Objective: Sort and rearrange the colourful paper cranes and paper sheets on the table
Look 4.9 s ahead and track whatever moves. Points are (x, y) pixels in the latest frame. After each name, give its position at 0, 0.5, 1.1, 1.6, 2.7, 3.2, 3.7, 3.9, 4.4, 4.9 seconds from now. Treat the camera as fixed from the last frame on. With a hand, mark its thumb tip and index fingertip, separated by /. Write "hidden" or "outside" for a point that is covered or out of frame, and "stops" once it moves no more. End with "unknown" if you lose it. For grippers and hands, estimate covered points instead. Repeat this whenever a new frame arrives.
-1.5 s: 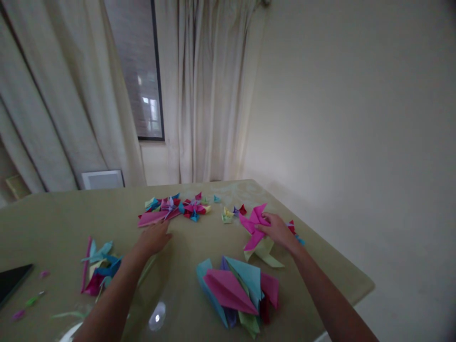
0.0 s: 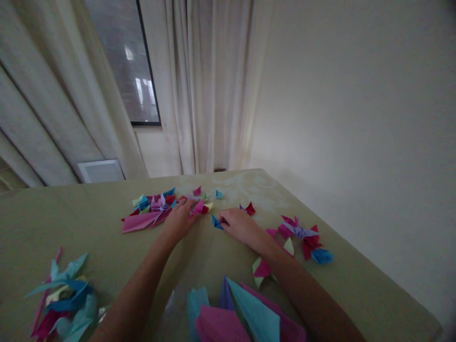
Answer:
magenta paper crane: (199, 208) (213, 218) (271, 205) hidden (267, 213) stops
red paper boat: hidden hidden (184, 213) (207, 207) (220, 223) stops
red paper boat: hidden hidden (202, 209) hidden (201, 214) (219, 214) (236, 202) (231, 210) (230, 213) (228, 215)
yellow paper boat: (209, 206) (209, 206) (209, 206) (209, 206) (209, 206) (209, 206) (216, 208) (216, 210) (220, 205) (226, 202)
blue paper boat: hidden (176, 207) (176, 207) (176, 207) (176, 207) (176, 207) (176, 207) (176, 207) (176, 207) (187, 206)
left hand: (197, 211)/(198, 205) (212, 212)/(214, 214) (184, 217)/(188, 207) (205, 217)/(204, 219) (200, 219)/(202, 218) (217, 218)/(217, 221) (211, 210)/(219, 201) (216, 212)/(219, 206) (219, 200)/(216, 207) (188, 206)/(194, 200)
right hand: (222, 223)/(220, 227) (212, 215)/(211, 205) (271, 201)/(271, 201) (239, 200)/(240, 196) (222, 223)/(221, 223) (219, 211)/(218, 206) (240, 202)/(237, 204) (238, 204)/(237, 204) (220, 213)/(215, 200) (230, 201)/(226, 203)

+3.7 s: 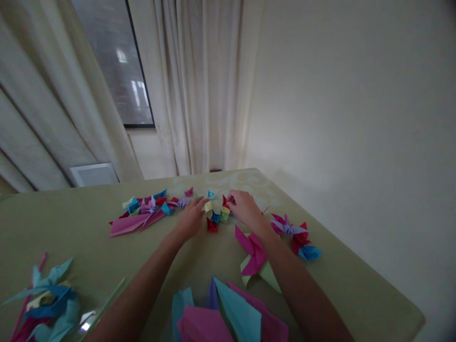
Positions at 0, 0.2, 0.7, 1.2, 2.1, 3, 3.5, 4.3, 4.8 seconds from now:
red paper boat: (226, 202) (222, 210) (220, 213) stops
yellow paper boat: (208, 208) (208, 210) (204, 205) (210, 202) hidden (222, 207) stops
blue paper boat: (167, 209) (167, 209) (167, 209) (176, 208) (201, 206) (235, 207) stops
lavender paper crane: (184, 201) (184, 201) (184, 201) (184, 201) hidden (191, 208) (196, 209) (278, 211) hidden
left hand: (202, 211)/(210, 201) (207, 212)/(211, 207) (206, 200)/(204, 207) (178, 207)/(184, 201) (201, 214)/(207, 192) (185, 213)/(189, 209) (194, 207)/(198, 208) (171, 216)/(174, 212) (160, 212)/(161, 205)
right hand: (230, 202)/(226, 204) (228, 204)/(227, 204) (208, 213)/(202, 201) (218, 201)/(215, 203) (204, 207)/(204, 204) (235, 197)/(234, 199) (217, 206)/(216, 200) (282, 206)/(282, 209) (226, 206)/(225, 200)

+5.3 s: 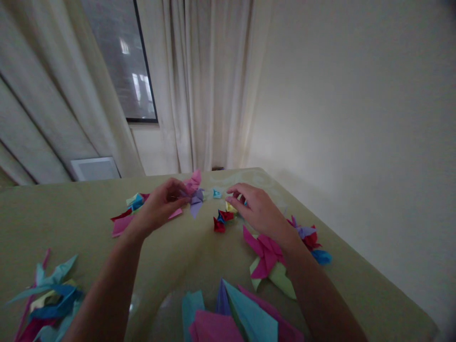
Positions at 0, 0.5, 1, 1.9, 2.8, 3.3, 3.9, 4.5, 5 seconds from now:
magenta paper pinwheel: (265, 252) (265, 252) (265, 252) hidden (247, 261) stops
lavender paper crane: (196, 200) (217, 216) (245, 198) (275, 216) stops
light pink paper crane: (192, 184) (215, 196) (198, 199) (196, 200) (224, 220) (265, 215) hidden hidden hidden
red paper boat: hidden hidden hidden hidden hidden hidden (178, 201) (202, 200) (224, 207)
red paper boat: (171, 202) (171, 202) (171, 202) (171, 202) (171, 202) (171, 202) hidden hidden (194, 207)
light green paper pinwheel: (274, 272) (274, 272) (274, 272) hidden (270, 281) stops
left hand: (191, 199)/(186, 193) (212, 208)/(210, 202) (201, 197)/(195, 192) (193, 192)/(195, 188) (219, 198)/(216, 192) (168, 210)/(172, 200) (176, 208)/(176, 205) (208, 207)/(204, 201) (193, 209)/(198, 205)
right hand: (228, 199)/(226, 195) (219, 209)/(216, 205) (251, 196)/(248, 197) unknown

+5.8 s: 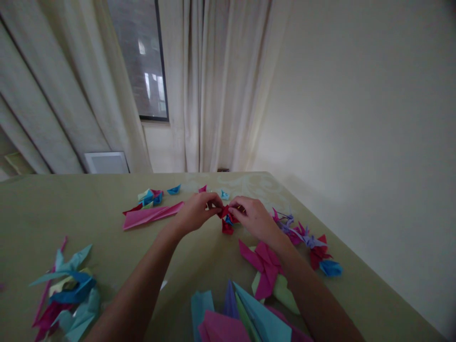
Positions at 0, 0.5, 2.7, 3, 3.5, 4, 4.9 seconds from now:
wide pink paper plane: (141, 218) (141, 218) hidden (196, 219) (224, 232) (228, 273) (230, 275)
narrow pink paper plane: (169, 210) (174, 209) (239, 304) (247, 309) stops
red paper boat: (224, 213) (229, 218) (228, 221) stops
light green paper boat: hidden hidden hidden hidden (156, 222) (177, 225) (217, 229)
left hand: (220, 210)/(222, 211) (171, 207)/(175, 204) unknown
right hand: (230, 209)/(227, 211) (235, 213)/(233, 214) (241, 314)/(247, 288) (232, 243)/(234, 227) (238, 234)/(240, 239) (246, 269)/(259, 283) (227, 228)/(223, 219)

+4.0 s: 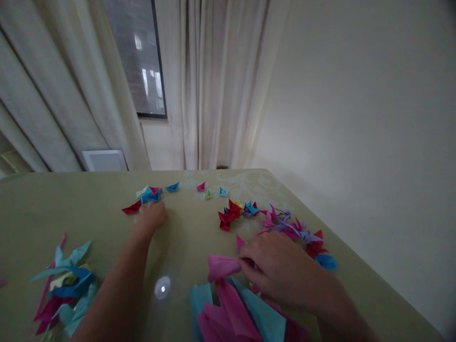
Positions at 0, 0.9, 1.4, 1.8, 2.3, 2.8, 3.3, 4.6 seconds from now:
light green paper boat: (175, 221) (214, 225) (223, 217) (217, 231) (220, 232) (219, 238) stops
blue paper boat: (155, 196) (155, 196) (155, 196) (155, 196) (152, 198) (188, 198) (228, 205) (226, 230)
dark red paper boat: (131, 208) (131, 208) (131, 208) (131, 208) (131, 208) (131, 208) (131, 208) (224, 213)
left hand: (164, 214)/(164, 210) (230, 219)/(228, 208) (222, 216)/(222, 216) (201, 207)/(204, 208) (165, 203)/(160, 193) (189, 201)/(188, 197) (213, 193)/(212, 186) (223, 215)/(225, 201)
right hand: (242, 263)/(255, 276) (224, 224)/(221, 215) (231, 215)/(228, 218) (228, 227)/(225, 230) (230, 231)/(230, 237) (228, 220)/(226, 219) (236, 212)/(233, 214) (231, 214)/(227, 217)

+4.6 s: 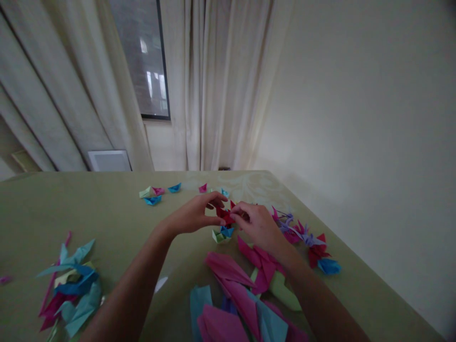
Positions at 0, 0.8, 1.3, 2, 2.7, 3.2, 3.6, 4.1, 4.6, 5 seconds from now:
dark red paper boat: (225, 215) (226, 235) stops
blue paper boat: (152, 200) (181, 203) (228, 214) (241, 229) stops
light green paper boat: (146, 193) (146, 193) (146, 193) (181, 197) (214, 201) (228, 208) (227, 204) (223, 224) (219, 228) (219, 228)
pink paper boat: (158, 191) (158, 191) (158, 191) (160, 191) (172, 199) (186, 209) (186, 209) (185, 212) (224, 220) (227, 217)
left hand: (225, 216)/(226, 202) (188, 206)/(189, 207) (232, 213)/(229, 211) (161, 192)/(156, 190) (223, 205)/(222, 194) (236, 218)/(243, 202) (232, 213)/(235, 198) (183, 211)/(185, 207) (218, 215)/(221, 217) (219, 208)/(219, 207)
right hand: (232, 216)/(228, 218) (230, 212)/(229, 211) (228, 218)/(226, 216) (242, 214)/(237, 208) (234, 212)/(233, 198) (234, 212)/(232, 210) (235, 210)/(229, 208) (236, 217)/(230, 218) (228, 215)/(227, 213) (232, 217)/(230, 217)

